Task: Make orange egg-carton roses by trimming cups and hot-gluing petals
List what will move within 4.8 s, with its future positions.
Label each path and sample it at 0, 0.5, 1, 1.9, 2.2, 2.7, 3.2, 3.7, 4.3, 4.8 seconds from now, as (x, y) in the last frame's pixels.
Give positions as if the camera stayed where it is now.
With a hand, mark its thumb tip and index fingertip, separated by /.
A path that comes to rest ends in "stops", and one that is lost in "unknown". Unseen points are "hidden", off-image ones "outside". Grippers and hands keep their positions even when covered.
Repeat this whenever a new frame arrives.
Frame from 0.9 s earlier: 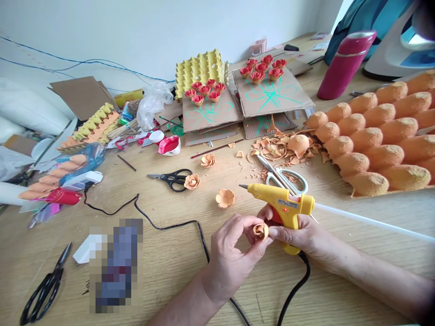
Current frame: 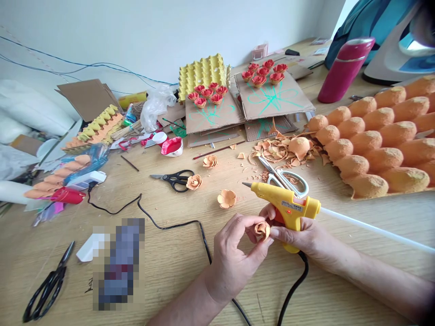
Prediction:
right hand: (269, 231)/(268, 223) (269, 233)/(267, 226) (268, 235)/(268, 225) (269, 239)/(270, 226) (270, 234)/(269, 224) (269, 240)/(269, 227) (268, 236)/(267, 223) (268, 236)/(268, 226) (268, 242)/(266, 228) (269, 236)/(264, 231)

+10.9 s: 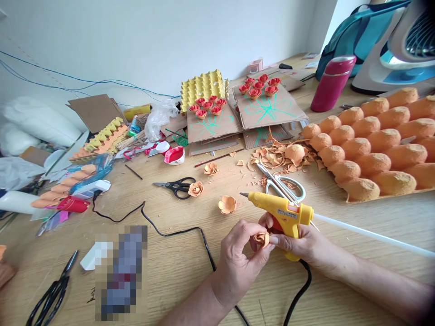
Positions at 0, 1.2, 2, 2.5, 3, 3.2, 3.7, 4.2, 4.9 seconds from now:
yellow hot glue gun: (284, 214) (285, 213) (285, 212) (284, 210) (282, 212) (281, 213) (293, 213) (293, 207) (303, 199)
small orange egg-carton rosebud: (262, 238) (261, 236) (261, 237) (267, 231) (269, 235) (268, 236) (242, 218) (235, 211) (240, 216)
left hand: (270, 242)/(267, 239) (267, 242)/(264, 232) (269, 240)/(264, 236) (264, 242)/(265, 226) (258, 237)/(254, 223) (268, 246)/(272, 229) (247, 224)/(242, 212) (240, 217)/(236, 208) (245, 221)/(238, 211)
right hand: (269, 240)/(266, 234) (269, 238)/(265, 230) (268, 239)/(265, 231) (274, 226)/(269, 228) (275, 229)/(270, 232) (273, 231)/(273, 240) (281, 224)/(280, 234) (275, 223)/(272, 223) (278, 215)/(281, 215)

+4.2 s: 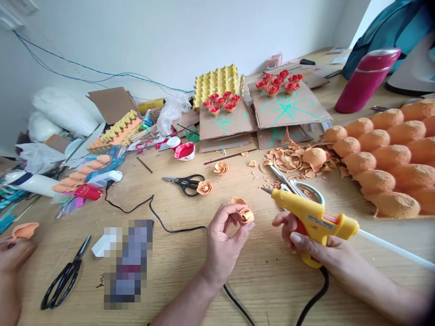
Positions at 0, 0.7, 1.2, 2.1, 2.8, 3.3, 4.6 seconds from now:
yellow hot glue gun: (313, 217) (327, 211) (330, 206) (344, 202) (386, 180) (402, 181) (320, 239)
small orange egg-carton rosebud: (246, 216) (252, 221) (233, 209) (236, 211) (235, 210) (256, 227) (251, 222)
left hand: (252, 223)/(247, 212) (257, 227)/(250, 216) (236, 213)/(232, 205) (242, 215)/(234, 207) (240, 215)/(234, 207) (259, 233)/(258, 225) (253, 227)/(251, 217)
right hand: (291, 234)/(286, 232) (298, 227)/(298, 225) (303, 217)/(300, 221) (309, 215)/(314, 214) (329, 192)/(343, 191) (341, 183)/(354, 188) (295, 254)/(291, 254)

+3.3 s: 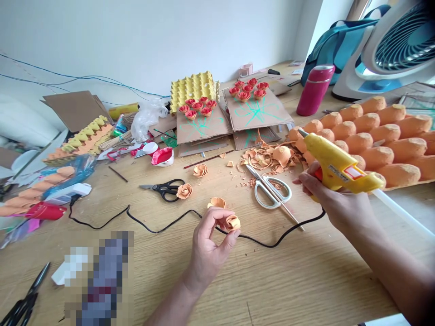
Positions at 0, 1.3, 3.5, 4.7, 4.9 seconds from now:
yellow hot glue gun: (337, 168) (285, 225) (284, 220) (269, 212) (268, 213)
small orange egg-carton rosebud: (232, 223) (227, 219) (229, 221) (248, 235) (249, 237)
left hand: (236, 229)/(234, 220) (230, 223)/(227, 214) (232, 226)/(229, 216) (253, 240)/(249, 234) (252, 240)/(249, 237)
right hand: (298, 175)/(308, 178) (265, 242)/(265, 243) (264, 226)/(267, 224) (255, 237)/(255, 227) (255, 237)/(256, 228)

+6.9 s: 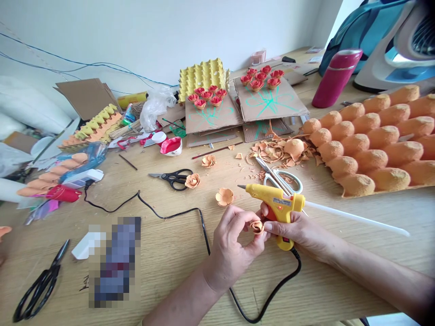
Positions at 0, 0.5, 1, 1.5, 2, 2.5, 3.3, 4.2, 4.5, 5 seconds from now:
yellow hot glue gun: (279, 205) (279, 204) (279, 205) (279, 204) (304, 187) (303, 184) (299, 187) (298, 199) (299, 200) (313, 205)
small orange egg-carton rosebud: (257, 226) (257, 227) (257, 227) (253, 225) (248, 221) (257, 227) (250, 220) (255, 221) (252, 217) (247, 210)
left hand: (258, 227)/(260, 229) (258, 228)/(261, 229) (258, 230)/(261, 229) (252, 226)/(255, 226) (246, 225)/(251, 222) (257, 231)/(260, 230) (251, 225)/(252, 223) (255, 227)/(257, 220) (252, 221)/(254, 217) (250, 215)/(253, 211)
right hand: (265, 228)/(263, 219) (265, 228)/(263, 217) (265, 229)/(263, 218) (266, 223)/(262, 217) (288, 194)/(282, 196) (291, 184)/(287, 189) (289, 188)/(285, 194) (287, 204)/(280, 210) (290, 208)/(280, 221) (304, 215)/(290, 220)

